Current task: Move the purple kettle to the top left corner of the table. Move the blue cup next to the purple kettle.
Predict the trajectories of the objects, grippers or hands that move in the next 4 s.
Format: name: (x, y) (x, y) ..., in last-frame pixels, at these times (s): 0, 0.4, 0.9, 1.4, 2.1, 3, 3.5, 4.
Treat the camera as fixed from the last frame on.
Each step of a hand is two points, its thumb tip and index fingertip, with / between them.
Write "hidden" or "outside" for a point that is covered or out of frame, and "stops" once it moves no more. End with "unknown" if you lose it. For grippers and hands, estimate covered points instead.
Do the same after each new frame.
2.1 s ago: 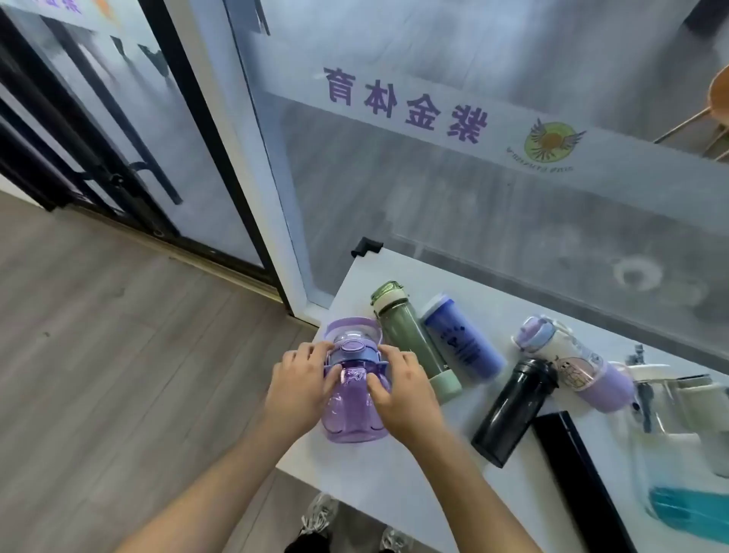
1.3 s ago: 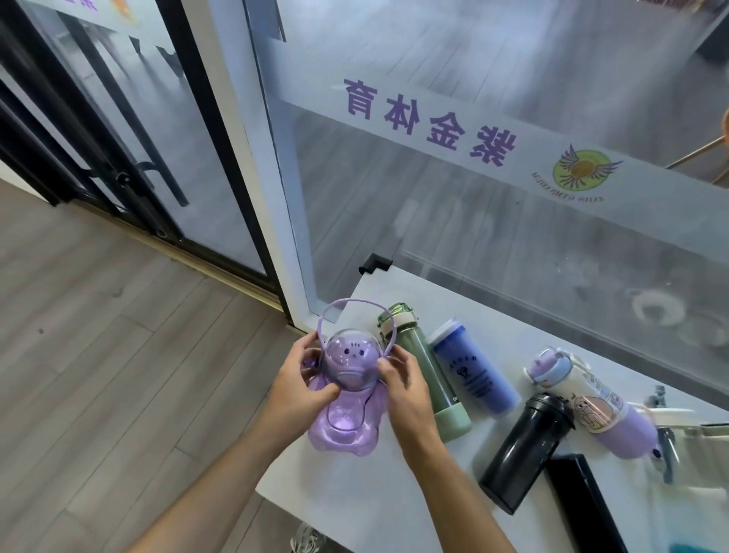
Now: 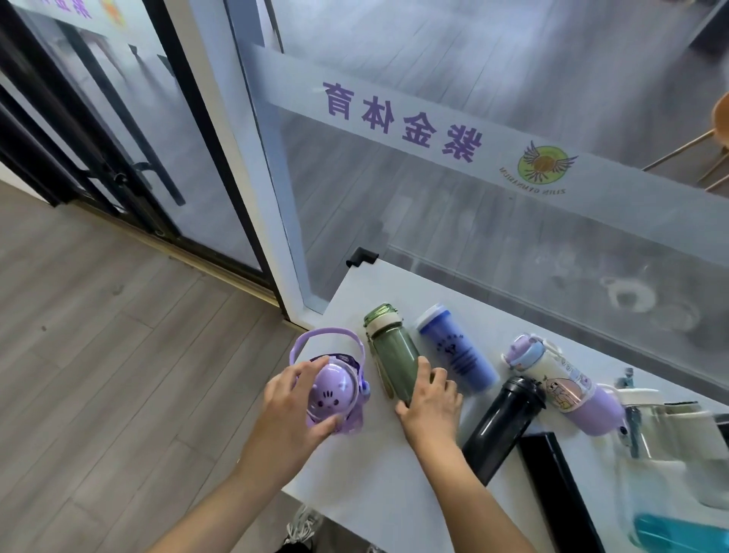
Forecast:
large purple kettle with carry handle: (334, 393) (338, 351) (380, 290) (390, 273) (391, 270) (393, 267) (392, 269) (386, 268)
blue cup with white lid: (457, 348) (457, 348) (457, 348) (457, 348) (447, 336) (465, 290) (462, 293) (459, 294)
green translucent kettle: (400, 360) (421, 395) (422, 399) (423, 398) (422, 417) stops
left hand: (343, 421)/(331, 362) (341, 369)/(334, 314) (373, 296)/(379, 249) (387, 276)/(392, 231) (383, 282)/(402, 239) (384, 280)/(404, 237) (387, 283)/(404, 235) (421, 369)/(420, 333)
right hand: (398, 398)/(425, 357) (410, 435)/(449, 401) (412, 443)/(452, 407) (413, 443)/(452, 408) (437, 341)/(460, 323) (443, 305)/(477, 280) (446, 317)/(483, 291) (493, 370)/(502, 347)

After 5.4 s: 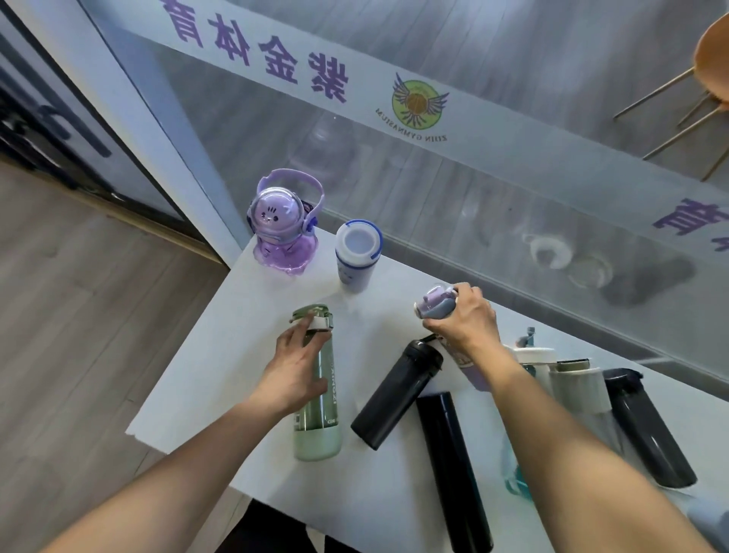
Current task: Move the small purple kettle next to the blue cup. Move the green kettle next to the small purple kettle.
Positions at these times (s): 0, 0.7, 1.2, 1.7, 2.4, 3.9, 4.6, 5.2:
small purple and cream cartoon kettle: (453, 327) (427, 278) (427, 280) stops
green translucent kettle: (316, 384) (315, 384) (314, 384) (311, 384) (392, 404) (541, 319) (528, 320) (517, 314)
left hand: (325, 379)/(328, 329) (329, 375)/(328, 333) (329, 377)/(316, 319) (328, 373)/(293, 348) (404, 439)/(390, 353) (573, 338)/(524, 279) (566, 343)/(529, 293) (463, 290)/(470, 240)
right hand: (424, 321)/(448, 297) (409, 284)/(444, 251) (410, 287)/(447, 253) (428, 368)/(468, 341) (393, 384)/(427, 349) (516, 374)/(526, 362) (506, 346)/(526, 307) (500, 341)/(528, 310)

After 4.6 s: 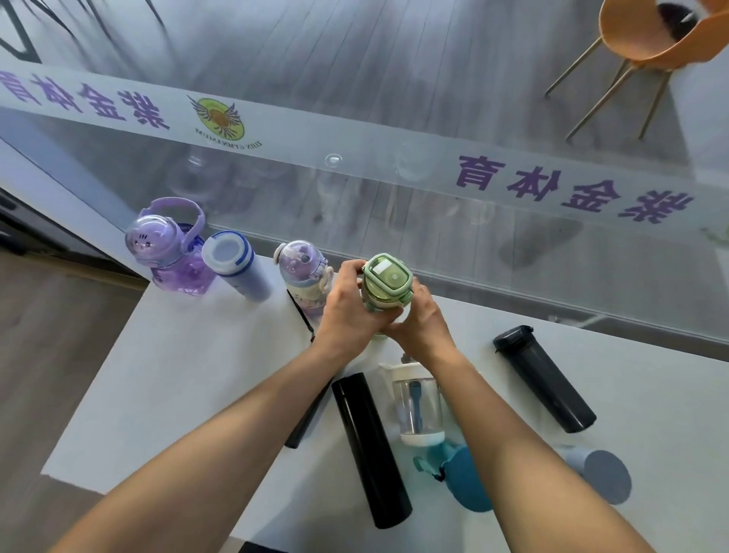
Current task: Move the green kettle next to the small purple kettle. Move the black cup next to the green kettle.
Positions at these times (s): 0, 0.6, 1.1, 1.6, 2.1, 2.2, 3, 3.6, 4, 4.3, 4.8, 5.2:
black cup with flip lid: (544, 379) (544, 379) (544, 379) (544, 379) (532, 373) (537, 376) (521, 349) (464, 315) stops
small clear cup with gray lid: (592, 471) (592, 471) (592, 471) (592, 471) (592, 471) (592, 471) (592, 471) (592, 471) (592, 471) (592, 471) (571, 477) (570, 417)
left hand: (406, 308)/(372, 269) (319, 277)/(316, 230) (312, 281)/(314, 242) (333, 317)/(337, 289) (436, 390)/(436, 363) (455, 394)/(455, 360) (470, 406)/(472, 370) (460, 411)/(465, 373) (460, 412)/(464, 372) (453, 390)/(456, 356) (469, 344)/(495, 302) (455, 348)/(485, 304)
right hand: (371, 323)/(392, 284) (371, 320)/(395, 286) (365, 315)/(396, 281) (417, 319)/(440, 288) (518, 343)/(523, 320) (529, 347)/(533, 325) (511, 348)/(529, 319) (459, 337)/(474, 298) (453, 342)/(473, 301) (503, 346)/(518, 318) (552, 484)/(584, 430) (557, 430)/(587, 398)

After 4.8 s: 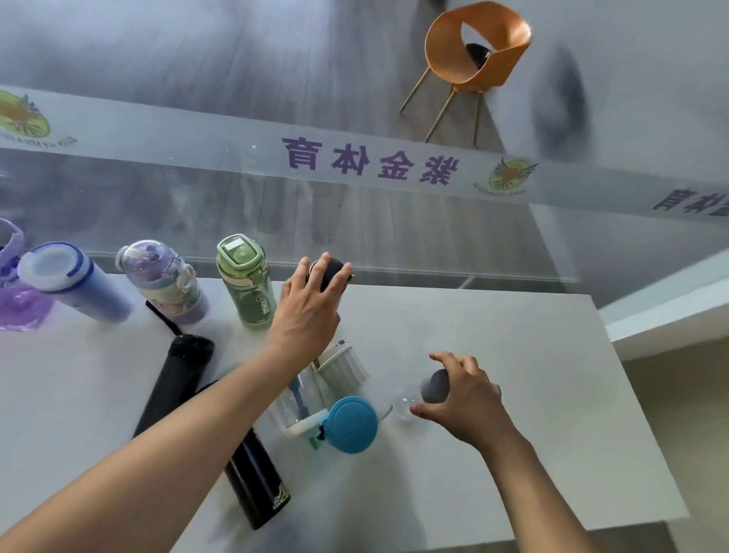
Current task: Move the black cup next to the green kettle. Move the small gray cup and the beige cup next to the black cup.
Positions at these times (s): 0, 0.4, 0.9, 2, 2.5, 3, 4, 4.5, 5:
small clear cup with gray lid: (426, 396) (421, 349) (385, 294) stops
clear cup with beige sleeve and lid: (347, 377) (347, 377) (347, 377) (347, 377) (353, 381) (370, 393) (439, 310) (443, 307) (446, 306)
small teal-blue kettle: (350, 424) (350, 424) (350, 424) (350, 424) (349, 428) (352, 422) (361, 390) (363, 391) (409, 389)
left hand: (329, 307)/(342, 264) (319, 314)/(337, 270) (318, 316)/(338, 271) (338, 355)/(343, 318) (379, 452)/(369, 400) (376, 445)/(374, 394) (386, 414)/(384, 367) (388, 419)/(386, 366) (439, 419)/(438, 364)
right hand: (410, 404)/(430, 356) (412, 362)/(429, 330) (381, 306)/(390, 277) (393, 311)/(411, 279) (331, 370)/(350, 334) (343, 373)/(366, 350) (426, 324)/(452, 292) (437, 323)/(474, 283) (414, 422)/(424, 374)

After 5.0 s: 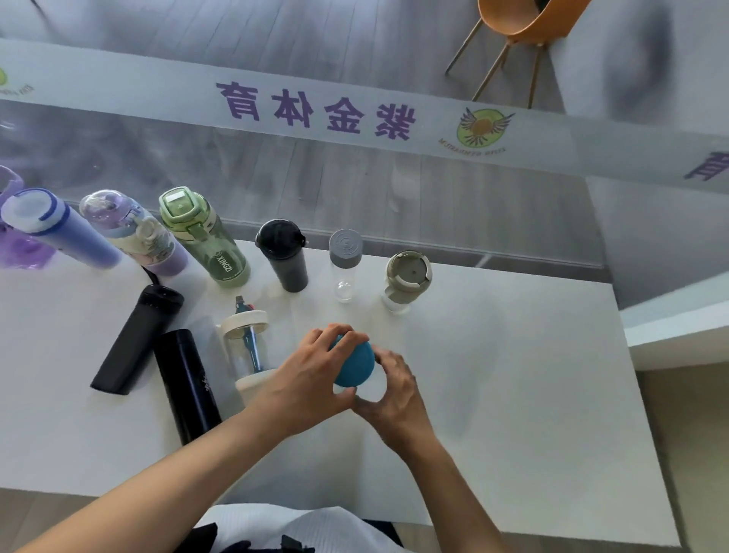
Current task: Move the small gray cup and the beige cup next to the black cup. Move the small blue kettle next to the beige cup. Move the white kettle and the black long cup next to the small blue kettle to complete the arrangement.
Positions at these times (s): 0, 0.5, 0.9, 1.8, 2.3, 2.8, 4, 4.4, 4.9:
small teal-blue kettle: (352, 360) (441, 356) (467, 309) (466, 283) stops
clear kettle with white lid and straw: (251, 352) (251, 352) (251, 352) (251, 352) (251, 352) (251, 352) (340, 376) (417, 379) (520, 349)
long glossy black thermos cup: (188, 389) (188, 389) (188, 389) (188, 389) (188, 389) (178, 397) (221, 388) (324, 366) (457, 360)
left hand: (361, 394)/(368, 337) (415, 344)/(425, 306) (410, 301)/(430, 265) (404, 295)/(424, 262) (329, 360)/(332, 335) (198, 391)/(193, 362) (253, 379)/(228, 310) (337, 380)/(326, 319) (461, 384)/(453, 334)
right hand: (343, 394)/(365, 347) (424, 377)/(453, 347) (453, 324)/(479, 301) (455, 305)/(485, 279) (412, 336)/(427, 315) (269, 337)/(292, 306) (319, 376)/(367, 341) (397, 384)/(441, 357) (503, 369)/(532, 328)

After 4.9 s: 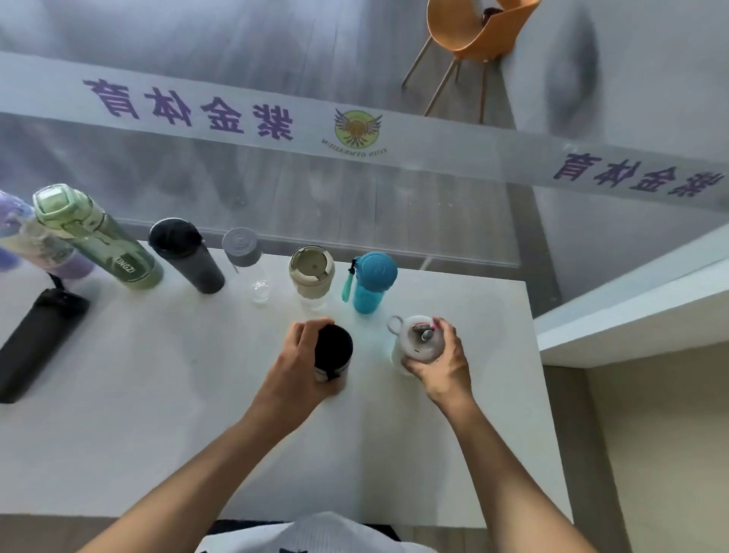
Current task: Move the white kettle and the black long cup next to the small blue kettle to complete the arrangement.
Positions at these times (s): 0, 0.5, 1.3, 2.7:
clear kettle with white lid and straw: (417, 343) (432, 294) stops
long glossy black thermos cup: (331, 352) (403, 349) (441, 355) (529, 287)
left hand: (342, 377)/(332, 327) (373, 373)/(364, 323) (402, 372)/(385, 325) (428, 338)/(435, 294)
right hand: (401, 363)/(429, 323) (420, 311)/(440, 281) (399, 382)/(409, 343) (478, 310)/(497, 292)

